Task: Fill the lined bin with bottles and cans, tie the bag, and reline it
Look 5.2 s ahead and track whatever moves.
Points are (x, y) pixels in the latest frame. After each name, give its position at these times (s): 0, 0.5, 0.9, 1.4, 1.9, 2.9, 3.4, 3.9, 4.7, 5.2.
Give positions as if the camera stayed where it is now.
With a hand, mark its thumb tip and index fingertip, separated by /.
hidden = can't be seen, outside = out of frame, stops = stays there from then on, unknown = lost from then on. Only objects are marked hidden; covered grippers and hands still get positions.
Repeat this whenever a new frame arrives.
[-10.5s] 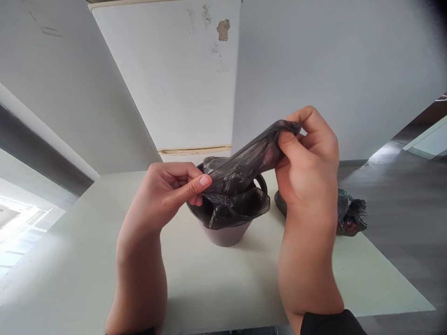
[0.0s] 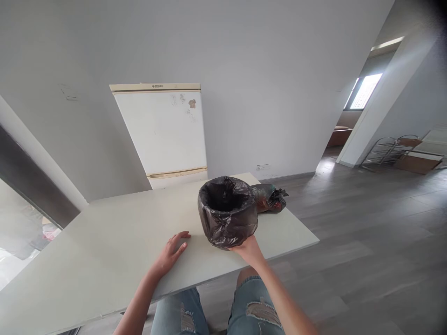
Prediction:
small mauve waste bin: hidden (215, 190) (215, 189) (222, 187) (231, 185) (229, 184) (230, 183) (242, 180) stops
filled black trash bag: (267, 198) (267, 198) (267, 198) (261, 201) (260, 228) (191, 224) (191, 224) (191, 221) (192, 217) (193, 217)
empty black bin liner: hidden (215, 187) (215, 185) (222, 184) (231, 181) (229, 180) (230, 180) (242, 178) stops
left hand: (187, 236)/(189, 228) (187, 236)/(190, 228) (188, 232)/(190, 225) (214, 208)/(210, 194) (221, 209)/(217, 196) (163, 215)/(166, 207) (165, 215)/(168, 207) unknown

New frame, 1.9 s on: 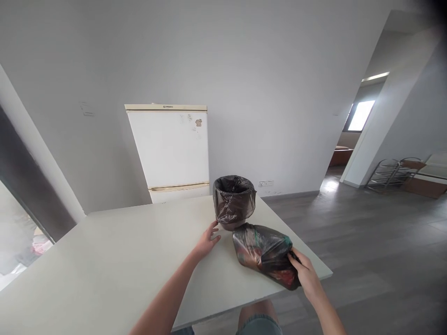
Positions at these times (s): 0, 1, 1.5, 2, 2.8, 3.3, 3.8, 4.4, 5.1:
small mauve waste bin: (234, 203) (232, 202) (234, 201) (248, 197) stops
filled black trash bag: (265, 254) (187, 245) (186, 246) (186, 244) (186, 241) (187, 241) (189, 241) (191, 243) (193, 238)
empty black bin liner: (234, 199) (232, 198) (234, 198) (248, 194) stops
left hand: (223, 229)/(219, 214) (162, 233)/(165, 224) (164, 233)/(167, 224) unknown
right hand: (288, 245)/(283, 240) (219, 224)/(212, 221) (240, 190)/(234, 184) (227, 221)/(225, 218) (213, 245)/(229, 247) (213, 245)/(229, 248) (213, 245)/(229, 248) (210, 250)/(207, 233) (221, 236)/(225, 233)

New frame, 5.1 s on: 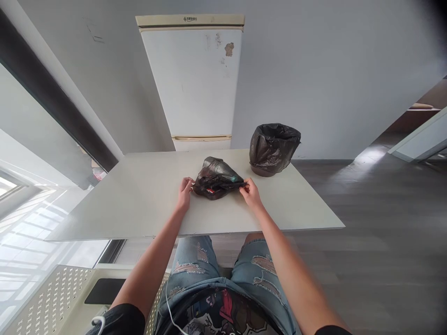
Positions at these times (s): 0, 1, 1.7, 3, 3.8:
filled black trash bag: (217, 179) (216, 175) (221, 183) (217, 183) (203, 183)
orange soda can: hidden hidden hidden (207, 194) (197, 195)
left hand: (193, 173)/(194, 175) (183, 175)/(183, 179) (205, 182)/(202, 182) (188, 176)/(186, 166) (182, 182)/(182, 172)
right hand: (241, 182)/(244, 180) (250, 180)/(251, 181) (254, 182)/(255, 177) (231, 183)/(233, 171) (214, 193)/(221, 174)

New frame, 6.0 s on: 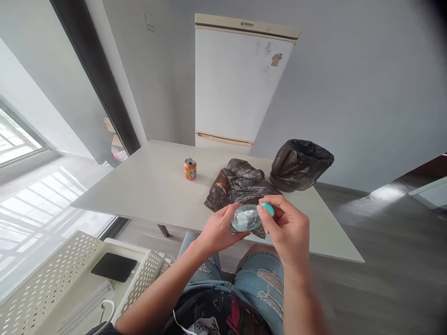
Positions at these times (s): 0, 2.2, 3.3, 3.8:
filled black trash bag: (239, 187) (244, 193) (240, 194) (247, 195)
clear bottle with teal cap: (249, 217) (169, 159) stops
orange soda can: hidden (237, 195) (186, 188) (188, 187)
left hand: (250, 229)/(245, 198) (216, 178)/(219, 177) (194, 189)/(185, 180) (194, 186)/(180, 174)
right hand: (261, 201)/(261, 195) (240, 190)/(244, 186) (245, 184)/(246, 172) (253, 184)/(257, 176)

